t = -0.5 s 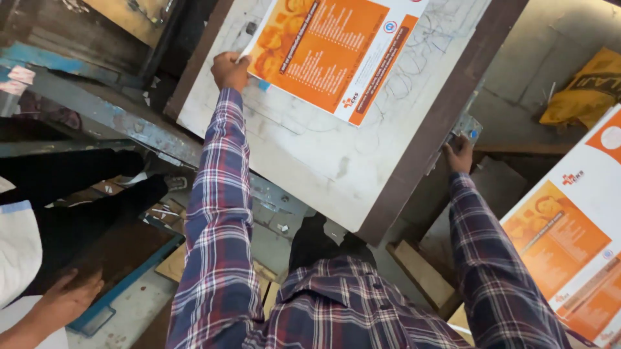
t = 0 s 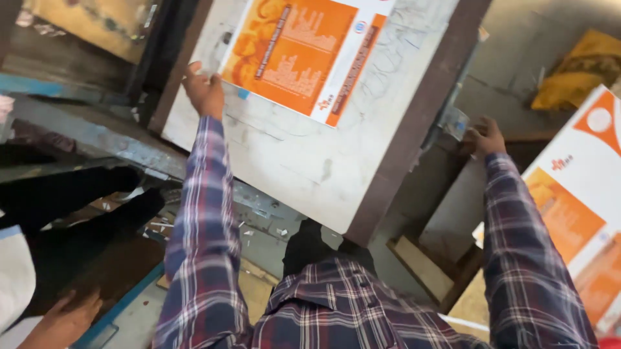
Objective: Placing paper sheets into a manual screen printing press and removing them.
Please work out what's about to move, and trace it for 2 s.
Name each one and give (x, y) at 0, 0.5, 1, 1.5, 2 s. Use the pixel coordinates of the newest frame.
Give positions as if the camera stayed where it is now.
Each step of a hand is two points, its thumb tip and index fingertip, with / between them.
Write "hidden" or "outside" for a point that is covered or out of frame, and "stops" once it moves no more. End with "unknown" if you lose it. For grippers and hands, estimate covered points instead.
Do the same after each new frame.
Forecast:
orange and white printed sheet: (577, 204) (574, 235) (582, 252) (594, 241) (555, 176)
left hand: (217, 75)/(200, 63) (453, 249)/(456, 245) (445, 208)/(445, 209) (517, 227)/(517, 225) (463, 193)/(468, 172)
right hand: (470, 129)/(478, 119) (473, 228)/(490, 234) (500, 216)/(521, 217) (554, 255)/(556, 255) (510, 240)/(503, 227)

